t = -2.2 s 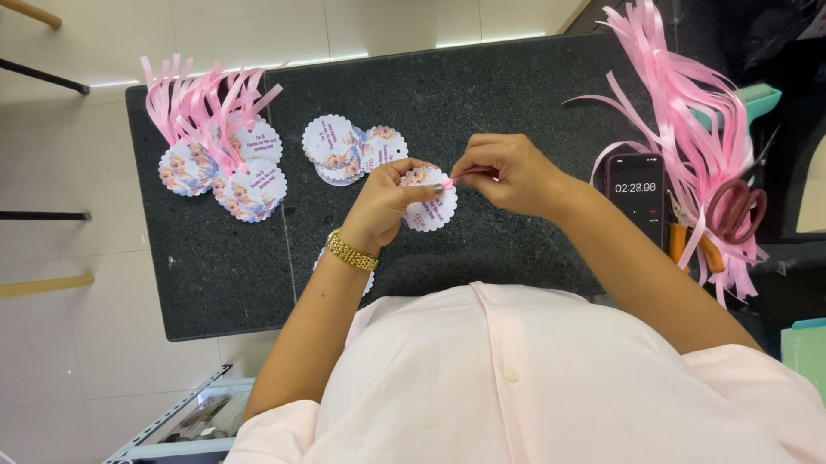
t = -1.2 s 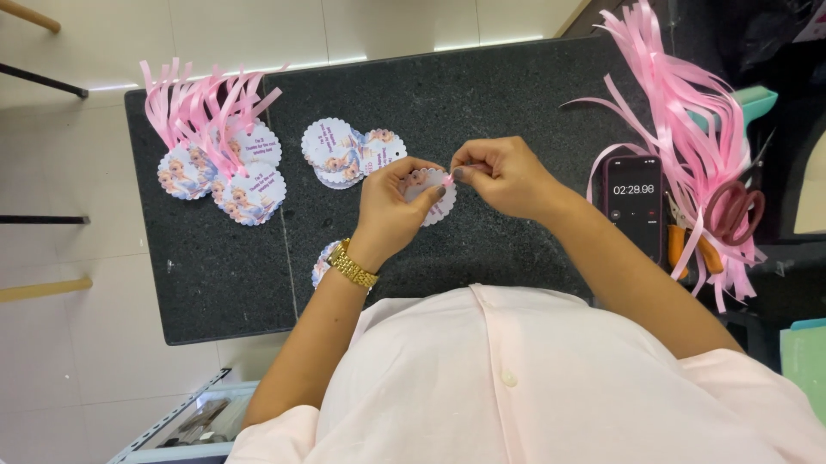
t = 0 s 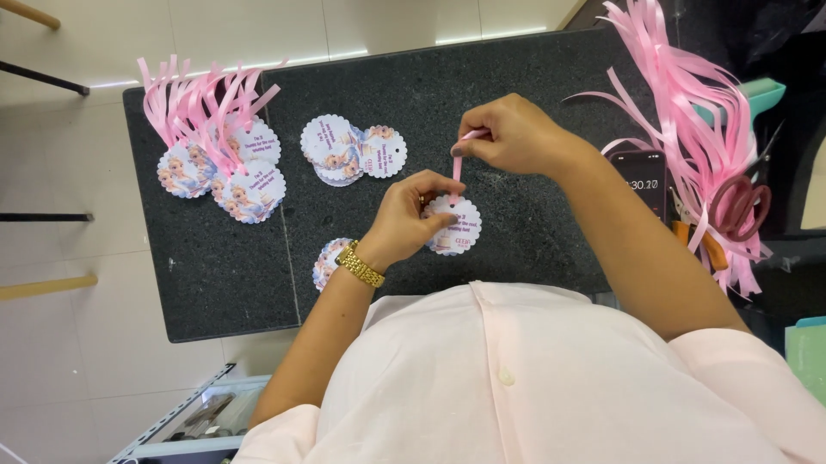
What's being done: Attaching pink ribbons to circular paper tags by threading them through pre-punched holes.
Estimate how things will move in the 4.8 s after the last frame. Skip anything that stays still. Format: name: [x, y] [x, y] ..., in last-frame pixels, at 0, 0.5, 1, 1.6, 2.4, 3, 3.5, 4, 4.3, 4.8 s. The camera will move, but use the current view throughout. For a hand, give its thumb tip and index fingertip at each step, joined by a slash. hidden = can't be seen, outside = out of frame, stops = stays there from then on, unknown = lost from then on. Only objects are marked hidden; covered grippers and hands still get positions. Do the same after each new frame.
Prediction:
scalloped round paper tag: [452, 226] [278, 180] [248, 192] stops
pink satin ribbon: [458, 157] [251, 132] [231, 139] hidden hidden hidden hidden hidden hidden hidden
pink satin ribbon: hidden [591, 95] [614, 68] [489, 153] [506, 116] [524, 105] [514, 127] [506, 156] [491, 166] [486, 213]
left hand: [457, 219]/[462, 189] [277, 173]/[245, 103] [343, 171]/[332, 158] [474, 153]/[481, 166] [425, 135]/[431, 153] [474, 155]/[470, 173] [479, 108]/[489, 83] [509, 139]/[500, 103] [493, 145]/[488, 120] [465, 180]/[468, 161]
right hand: [460, 146]/[466, 151] [593, 93]/[588, 72] [622, 65]/[628, 67] [497, 163]/[492, 143] [588, 106]/[573, 120] [561, 54]/[542, 58] [529, 76]/[514, 80] [491, 108]/[486, 109] [469, 137]/[482, 131] [465, 193]/[459, 170]

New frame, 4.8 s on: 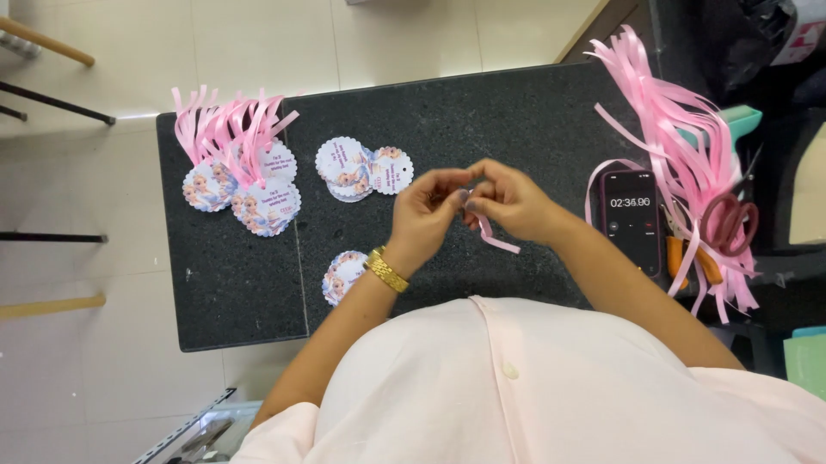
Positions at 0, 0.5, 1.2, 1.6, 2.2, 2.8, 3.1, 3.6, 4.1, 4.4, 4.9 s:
scalloped round paper tag: [390, 170] [390, 170] [430, 156] [440, 184] [445, 187] [453, 180] [453, 188] [438, 179] [450, 174] [449, 158] [441, 168]
pink satin ribbon: [484, 222] [500, 236] [502, 226] [491, 227] [478, 229] [457, 203] [447, 191] [466, 219] [483, 213] [477, 210] [466, 211]
left hand: [464, 191]/[466, 174] [420, 205]/[435, 171] [422, 168]/[418, 149] [434, 180]/[443, 185] [437, 192]/[443, 183] [440, 186]/[447, 168] [448, 194]/[446, 179] [443, 188]/[448, 180] [438, 184]/[454, 180] [445, 181]/[425, 166] [441, 175]/[433, 158]
right hand: [464, 204]/[458, 184] [462, 194]/[457, 192] [459, 176]/[456, 175] [455, 183]/[452, 186] [455, 183]/[452, 181] [455, 179]/[457, 180] [457, 184]/[452, 187] [452, 183]/[444, 182] [458, 177]/[452, 182] [462, 167]/[454, 180] [452, 175]/[445, 193]

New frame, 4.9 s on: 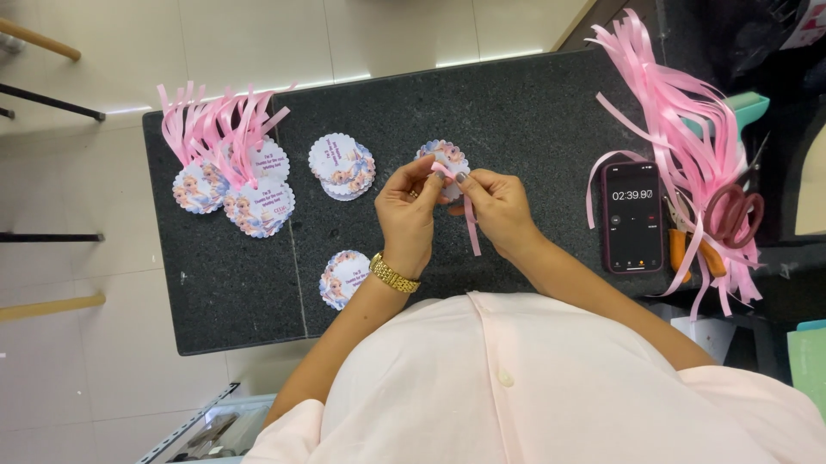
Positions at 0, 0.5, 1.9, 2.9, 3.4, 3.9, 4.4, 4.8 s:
scalloped round paper tag: [443, 170] [439, 172] [436, 175] [444, 234] [448, 242] [452, 232] [449, 221] [450, 230]
pink satin ribbon: [469, 211] [469, 213] [436, 186] [457, 201] [458, 208] [459, 197] [448, 192] [450, 196]
left hand: [442, 174]/[433, 156] [439, 176]/[432, 158] [433, 185]/[424, 188] [452, 198]/[451, 169] [458, 214]/[458, 176] [446, 208]/[446, 169] [448, 194]/[440, 175] [447, 195]/[440, 164]
right hand: [454, 174]/[446, 193] [454, 179]/[448, 194] [457, 187]/[448, 200] [465, 202]/[456, 193] [461, 204]/[452, 199] [462, 196]/[462, 193] [462, 196]/[459, 205] [452, 203]/[448, 197]

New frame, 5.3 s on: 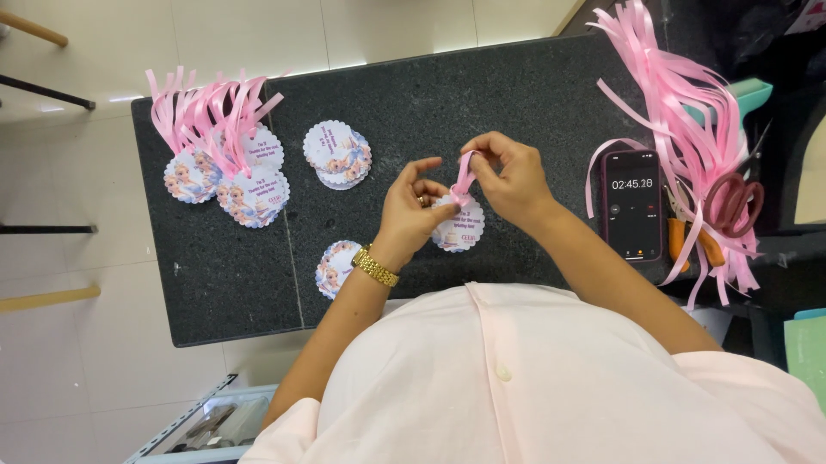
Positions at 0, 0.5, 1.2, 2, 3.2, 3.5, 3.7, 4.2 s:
scalloped round paper tag: [458, 224] [423, 174] [425, 155] [442, 172] [432, 185] [432, 190] stops
pink satin ribbon: [465, 174] [469, 169] [454, 204] [456, 169] [463, 164] [452, 172] [448, 171] [445, 167]
left hand: [458, 210]/[438, 162] [422, 179]/[428, 172] [446, 185]/[444, 188] [445, 167]/[452, 170] [435, 171]/[443, 156] [439, 176]/[442, 156] [440, 176]/[441, 157] [444, 181]/[445, 170]
right hand: [474, 159]/[463, 154] [506, 171]/[496, 176] [451, 184]/[459, 183] [476, 159]/[470, 157] [452, 176]/[436, 149] [456, 164]/[450, 160] [455, 169]/[446, 164] [448, 162]/[446, 166]

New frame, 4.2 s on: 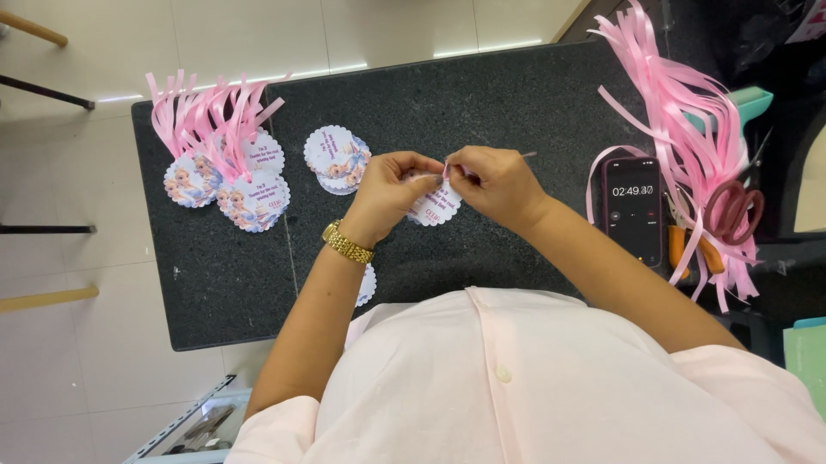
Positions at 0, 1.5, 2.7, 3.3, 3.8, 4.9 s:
scalloped round paper tag: [435, 198] [436, 193] [408, 175] [410, 176] [412, 168] [384, 163]
pink satin ribbon: [447, 170] [460, 168] [452, 193] [450, 199] [442, 194] [429, 185]
left hand: [445, 184]/[447, 173] [449, 187]/[449, 174] [414, 180]/[382, 132] [420, 180]/[390, 140] [427, 181]/[394, 132] [405, 174]/[363, 131]
right hand: [450, 166]/[448, 169] [467, 155]/[462, 155] [438, 195]/[434, 177] [436, 188]/[441, 191] [450, 181]/[425, 161] [447, 189]/[440, 196]

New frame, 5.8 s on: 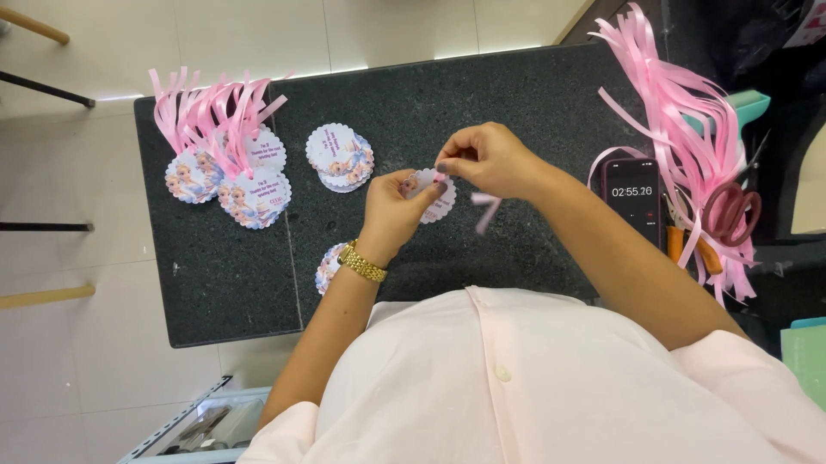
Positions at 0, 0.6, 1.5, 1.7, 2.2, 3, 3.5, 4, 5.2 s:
scalloped round paper tag: [430, 196] [422, 192] [423, 201] [424, 200] [436, 217] [439, 242] [253, 188] stops
pink satin ribbon: [484, 202] [436, 167] [437, 178] [438, 175] [446, 170] [450, 153] [229, 101] [247, 121] [247, 121]
pink satin ribbon: hidden hidden hidden hidden hidden hidden hidden [665, 122] [500, 73]
left hand: [442, 189]/[434, 185] [431, 180]/[427, 182] [435, 185]/[433, 187] [441, 187]/[437, 186] [452, 204]/[447, 184] [444, 238]/[454, 202] [268, 173]/[250, 119] [346, 133]/[343, 116] [481, 106]/[493, 105]
right hand: [442, 167]/[439, 169] [451, 164]/[442, 165] [443, 166]/[443, 169] [443, 166]/[442, 170] [452, 148]/[434, 157] [449, 120]/[447, 121] [649, 141]/[638, 107] [663, 108]/[654, 107] [515, 30]/[500, 42]

